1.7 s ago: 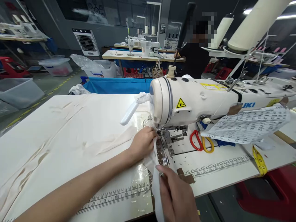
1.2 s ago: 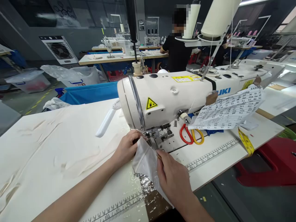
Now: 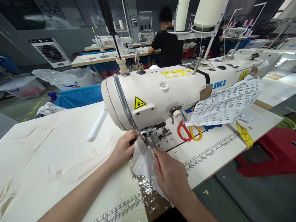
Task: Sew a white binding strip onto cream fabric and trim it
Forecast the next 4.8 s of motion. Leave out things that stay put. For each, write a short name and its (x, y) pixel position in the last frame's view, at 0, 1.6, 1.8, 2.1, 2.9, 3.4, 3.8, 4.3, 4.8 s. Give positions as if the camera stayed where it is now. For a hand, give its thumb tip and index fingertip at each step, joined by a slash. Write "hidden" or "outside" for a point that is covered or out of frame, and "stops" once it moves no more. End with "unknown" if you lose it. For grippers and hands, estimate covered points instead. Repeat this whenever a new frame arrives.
wooden-handled awl: (154, 154) (165, 194) (170, 193) (168, 189) (162, 172) (156, 169) (152, 162) (157, 173) (177, 171)
sheer cream fabric piece: (143, 162) (151, 191) (154, 193) (154, 188) (156, 180) (152, 172) (148, 168) (150, 161) (138, 142)
left hand: (141, 138)/(142, 141) (142, 150)/(148, 145) (144, 155)/(149, 144) (144, 156)/(148, 144) (146, 161)/(150, 145) (146, 161)/(150, 146) (143, 154)/(146, 141) (148, 162)/(150, 147) (150, 162)/(150, 147)
right hand: (158, 157)/(153, 150) (170, 200)/(165, 188) (175, 199)/(166, 189) (175, 196)/(164, 183) (171, 178)/(160, 169) (163, 173)/(154, 165) (158, 167)/(152, 160) (162, 179)/(153, 170) (176, 176)/(168, 171)

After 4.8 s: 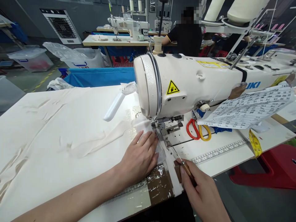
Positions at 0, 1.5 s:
wooden-handled awl: (184, 165) (162, 162)
sheer cream fabric piece: (148, 131) (138, 118)
left hand: (158, 152)/(158, 138) (152, 145)/(154, 135)
right hand: (183, 169)/(175, 163) (159, 159)/(154, 153)

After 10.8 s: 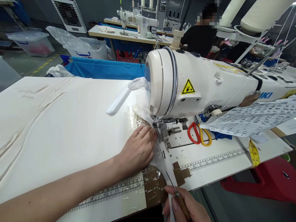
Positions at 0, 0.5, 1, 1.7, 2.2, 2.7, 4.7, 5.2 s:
wooden-handled awl: hidden hidden (164, 178) (162, 143) (161, 142) (160, 140) hidden hidden
sheer cream fabric piece: (160, 160) (153, 167) (153, 156) (157, 149) (157, 148) (155, 147) (169, 179) (167, 186)
left hand: (154, 146)/(158, 134) (152, 131)/(152, 134) (154, 127)/(152, 130) (154, 128)/(152, 130) (153, 127)/(150, 130) (152, 127)/(150, 129) (146, 142)/(158, 134) (150, 138)/(157, 132)

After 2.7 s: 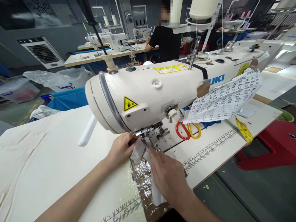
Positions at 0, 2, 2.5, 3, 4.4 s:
wooden-handled awl: (148, 150) hidden hidden hidden (153, 167)
sheer cream fabric piece: (146, 158) (165, 187) (164, 196) (160, 197) (144, 183)
left hand: (138, 139)/(138, 140) (135, 156)/(146, 143) (137, 151)/(145, 141) stops

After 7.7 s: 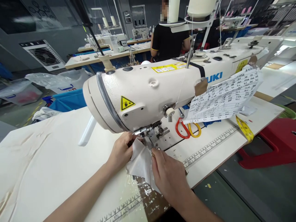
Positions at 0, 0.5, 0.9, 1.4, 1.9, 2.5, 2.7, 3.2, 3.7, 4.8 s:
wooden-handled awl: (152, 154) (152, 153) (170, 191) (169, 189) (165, 179) (159, 172) (157, 170) (149, 163) (159, 175) (179, 172)
sheer cream fabric piece: (141, 162) (141, 165) (152, 190) (154, 189) (155, 185) (154, 181) (152, 178) (146, 169) (148, 163) (130, 138)
left hand: (138, 138)/(138, 142) (136, 142)/(143, 143) (139, 151)/(146, 144) (139, 157)/(147, 145) (143, 160)/(145, 142) (145, 166)/(149, 147) (145, 166)/(149, 147) (140, 155)/(144, 141) (147, 162)/(148, 147) (147, 165)/(149, 148)
right hand: (157, 158)/(152, 152) (158, 158)/(153, 150) (175, 196)/(167, 188) (174, 193)/(163, 179) (170, 183)/(160, 172) (165, 175)/(157, 166) (164, 173)/(154, 165) (155, 168)/(149, 161) (162, 181)/(154, 171) (174, 178)/(169, 169)

